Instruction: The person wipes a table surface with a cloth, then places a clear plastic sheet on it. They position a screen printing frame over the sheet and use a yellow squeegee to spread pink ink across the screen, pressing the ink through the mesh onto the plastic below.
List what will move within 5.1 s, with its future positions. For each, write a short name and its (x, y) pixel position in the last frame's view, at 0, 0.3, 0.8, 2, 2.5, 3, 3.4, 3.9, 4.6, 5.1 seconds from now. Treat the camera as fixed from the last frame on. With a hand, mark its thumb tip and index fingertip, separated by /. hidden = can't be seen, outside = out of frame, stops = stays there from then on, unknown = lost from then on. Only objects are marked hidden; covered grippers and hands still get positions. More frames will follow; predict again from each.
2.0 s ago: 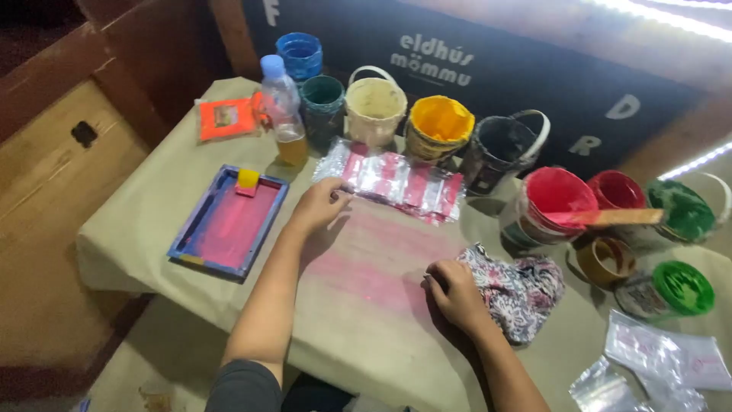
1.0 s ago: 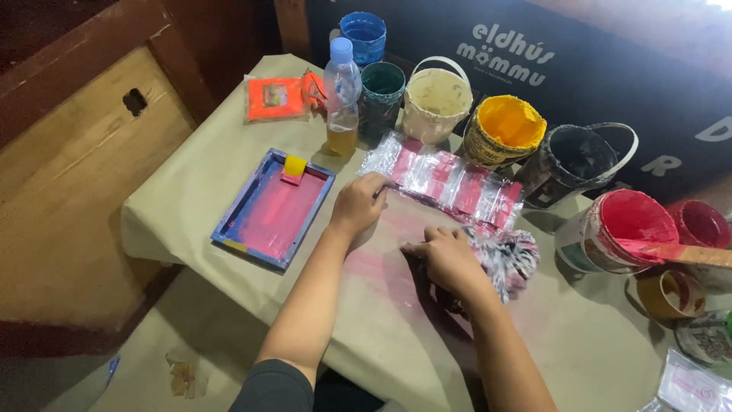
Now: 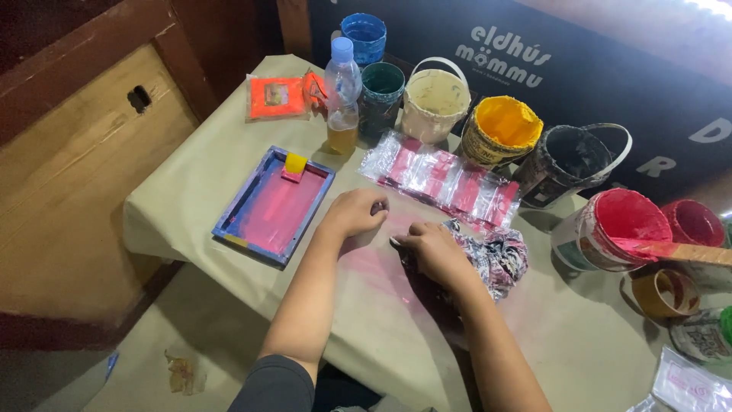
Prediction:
patterned cloth rag: (489, 259) (485, 263) (485, 267) stops
right hand: (421, 262)/(400, 246) (418, 258)/(398, 246) (417, 258)/(405, 254) (406, 258)/(399, 239) (404, 262)/(396, 242) (399, 252)/(388, 228) (401, 256)/(394, 238) (412, 267)/(399, 247) (421, 259)/(404, 248) (413, 254)/(400, 241)

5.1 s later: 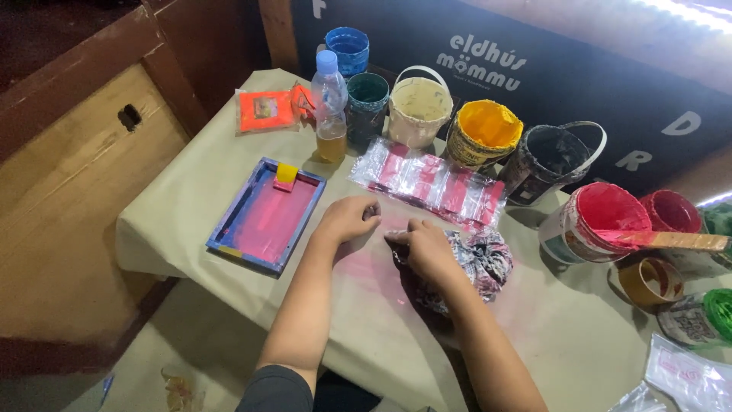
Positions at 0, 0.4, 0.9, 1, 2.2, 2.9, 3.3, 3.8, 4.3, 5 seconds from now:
patterned cloth rag: (474, 267) (478, 279) (480, 302) stops
right hand: (407, 256)/(393, 245) (418, 310)/(396, 286) (412, 323)/(392, 305) (409, 319)/(387, 303) (413, 322)/(396, 315) (421, 316)/(406, 315) (407, 322)/(389, 303) (408, 319)/(387, 303) (408, 316)/(387, 301) (425, 317)/(402, 315)

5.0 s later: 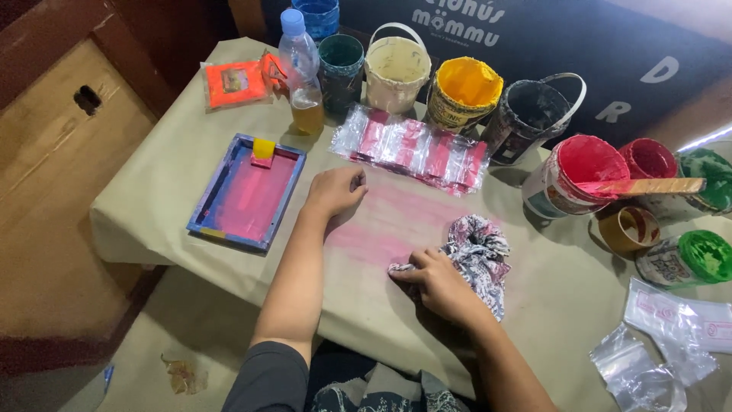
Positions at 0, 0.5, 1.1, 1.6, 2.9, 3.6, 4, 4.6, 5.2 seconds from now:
patterned cloth rag: (474, 262) (478, 260) (476, 262) (484, 258) (480, 271) (453, 258) (452, 258) (442, 263) (400, 244)
left hand: (366, 188)/(362, 185) (366, 187)/(363, 184) (367, 187)/(363, 184) (400, 225)/(401, 212) (472, 277)/(456, 235) (446, 255)/(428, 216) (445, 251)/(430, 211) (433, 255)/(411, 221) (383, 222)/(385, 187)
right hand: (417, 280)/(395, 280) (420, 266)/(399, 258) (409, 259)/(388, 242) (427, 256)/(407, 241) (469, 243)/(465, 214) (470, 234)/(469, 221) (468, 234)/(468, 220) (454, 237)/(450, 221) (412, 278)/(411, 260)

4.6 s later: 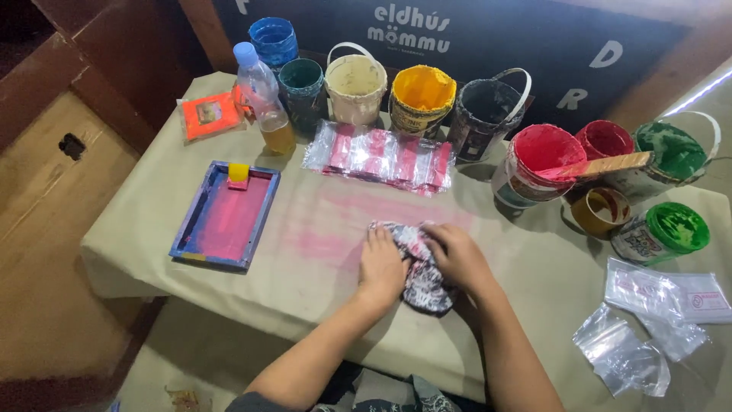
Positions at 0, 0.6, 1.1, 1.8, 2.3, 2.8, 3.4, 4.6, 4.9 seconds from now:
patterned cloth rag: (420, 268) (377, 254) (426, 267) (460, 283) (439, 303) (396, 308) (432, 313) (444, 314) (448, 316)
left hand: (411, 261)/(387, 231) (359, 234)/(359, 201) (412, 244)/(413, 209) (456, 255)/(457, 214) (407, 285)/(380, 245) (374, 317)/(333, 281) (404, 327)/(389, 277) (400, 280)/(406, 269) (413, 295)/(426, 291)
right hand: (426, 242)/(422, 227) (390, 286)/(388, 269) (435, 259)/(436, 261) (468, 238)/(469, 240) (405, 263)/(397, 253) (388, 325)/(367, 309) (406, 331)/(400, 304) (402, 314)/(408, 311) (408, 318)/(415, 326)

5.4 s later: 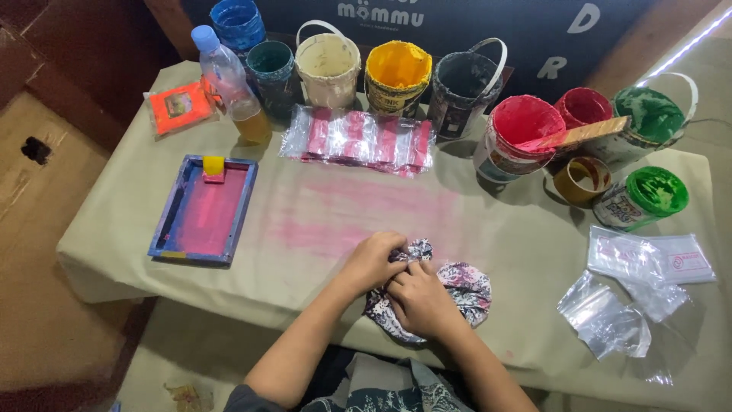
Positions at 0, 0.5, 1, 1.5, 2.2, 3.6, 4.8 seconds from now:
patterned cloth rag: (432, 292) (433, 291) (434, 292) (433, 292) (434, 292) (434, 292) (498, 257)
left hand: (402, 263)/(402, 255) (400, 271)/(417, 252) (410, 264)/(409, 260) (417, 265)/(407, 254) (408, 274)/(408, 261) (411, 264)/(406, 254) (484, 279)/(493, 242)
right hand: (391, 296)/(399, 298) (394, 296)/(400, 304) (394, 298)/(397, 300) (392, 302)/(392, 293) (391, 300)/(396, 298) (391, 296)/(396, 294) (513, 292)/(500, 250)

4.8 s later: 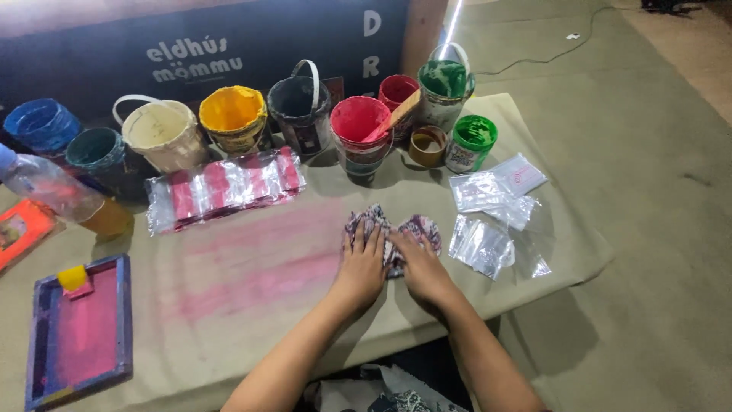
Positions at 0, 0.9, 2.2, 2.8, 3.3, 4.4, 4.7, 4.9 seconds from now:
patterned cloth rag: (391, 240) (438, 207) (423, 199) stops
clear plastic sheet: (522, 240) (520, 251) (270, 233) (279, 245) (283, 246) (280, 244) (278, 244) (274, 248)
left hand: (389, 264)/(382, 230) (416, 193)/(429, 182) (226, 215)/(223, 214) (204, 229)/(204, 229) (243, 255)/(247, 229) (210, 257)/(213, 247) (207, 259)/(206, 249) (204, 259)/(206, 249)
right hand: (412, 264)/(389, 234) (496, 247)/(495, 244) (321, 216)/(321, 215) (334, 205)/(335, 205) (334, 212)/(327, 209) (350, 203)/(342, 197) (344, 215)/(336, 206) (341, 223)/(334, 211)

